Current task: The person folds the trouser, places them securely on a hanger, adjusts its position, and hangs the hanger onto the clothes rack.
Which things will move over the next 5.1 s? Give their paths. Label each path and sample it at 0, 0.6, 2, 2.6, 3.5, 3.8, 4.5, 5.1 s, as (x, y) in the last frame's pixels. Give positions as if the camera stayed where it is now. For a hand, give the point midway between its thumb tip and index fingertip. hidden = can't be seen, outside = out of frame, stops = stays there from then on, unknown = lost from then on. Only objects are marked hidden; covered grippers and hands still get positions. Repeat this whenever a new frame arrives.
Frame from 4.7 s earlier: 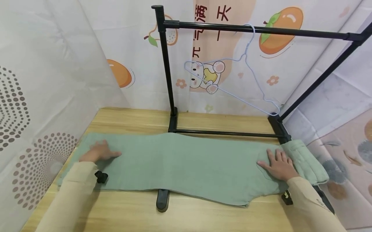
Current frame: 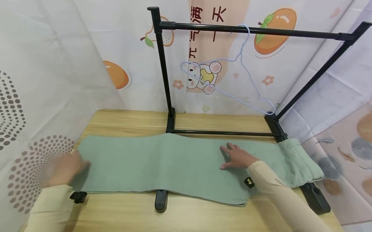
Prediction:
left hand: (85, 162) (115, 166) (98, 164) stops
right hand: (219, 158) (204, 154) (281, 145) (242, 177) (250, 193) (246, 192) (244, 205) (236, 205)

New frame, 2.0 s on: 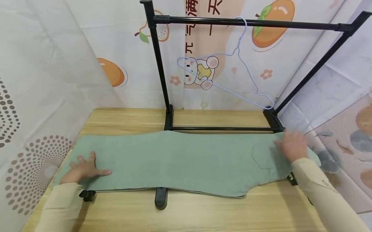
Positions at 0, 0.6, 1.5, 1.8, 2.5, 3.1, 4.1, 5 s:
left hand: (97, 164) (97, 164) (97, 164) (97, 164) (97, 164) (97, 164) (107, 161) (102, 153)
right hand: (280, 140) (241, 172) (249, 188) (245, 187) (243, 201) (236, 201) (240, 168) (252, 150)

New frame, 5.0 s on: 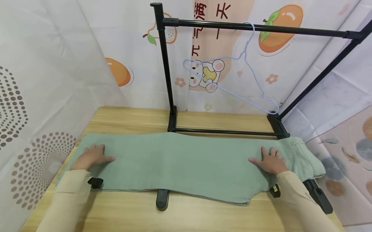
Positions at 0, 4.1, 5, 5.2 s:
light green trousers: (192, 165) (196, 167) (199, 167) (201, 167)
left hand: (106, 152) (83, 149) (108, 139) (113, 139)
right hand: (255, 154) (241, 170) stops

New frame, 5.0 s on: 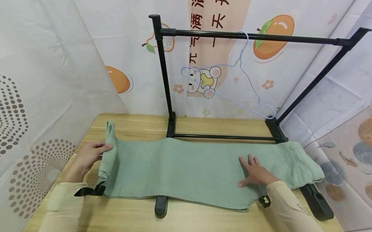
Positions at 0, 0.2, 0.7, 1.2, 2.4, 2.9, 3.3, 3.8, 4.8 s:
light green trousers: (198, 171) (199, 172) (202, 172) (204, 172) (210, 173) (211, 173) (211, 172) (211, 172) (217, 178)
left hand: (108, 144) (113, 144) (125, 144) (140, 144) (168, 149) (168, 151) (166, 150) (167, 151) (170, 149)
right hand: (239, 174) (239, 173) (239, 173) (239, 173) (239, 173) (239, 173) (239, 173) (233, 171) (195, 160)

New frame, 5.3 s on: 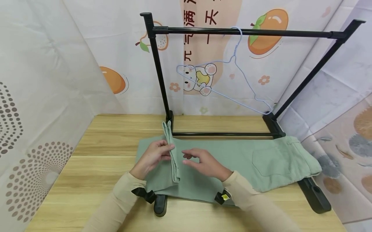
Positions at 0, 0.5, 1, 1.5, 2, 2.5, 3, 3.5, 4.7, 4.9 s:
light green trousers: (224, 161) (222, 165) (221, 165) (220, 166) (222, 163) (228, 160) (206, 173) (209, 168) (176, 167) (179, 166)
left hand: (170, 148) (172, 149) (175, 150) (175, 150) (172, 148) (176, 161) (165, 168) (141, 174) (86, 171) (93, 172)
right hand: (180, 158) (173, 160) (174, 169) (178, 166) (177, 162) (184, 152) (185, 140) (199, 126) (159, 122) (169, 124)

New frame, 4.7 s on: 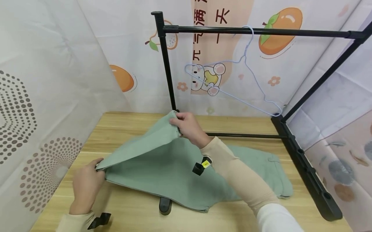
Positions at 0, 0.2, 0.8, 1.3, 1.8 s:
light green trousers: (183, 168) (186, 167) (196, 168) (202, 167) (213, 169)
left hand: (94, 168) (100, 170) (116, 168) (128, 169) (140, 173)
right hand: (167, 121) (177, 124) (207, 126) (235, 133) (263, 141)

